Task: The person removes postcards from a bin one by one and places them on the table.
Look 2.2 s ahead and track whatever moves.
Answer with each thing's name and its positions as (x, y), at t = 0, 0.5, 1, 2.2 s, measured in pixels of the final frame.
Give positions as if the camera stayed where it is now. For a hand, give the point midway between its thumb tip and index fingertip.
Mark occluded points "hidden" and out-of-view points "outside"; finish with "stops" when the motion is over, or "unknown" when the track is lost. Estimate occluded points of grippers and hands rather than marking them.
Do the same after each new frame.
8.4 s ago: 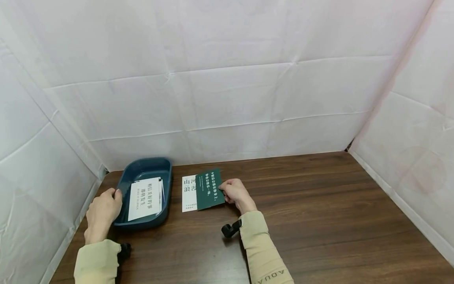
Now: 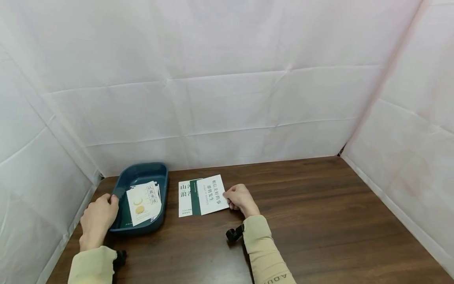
right hand: (226, 194) (227, 195) (228, 194) (221, 185)

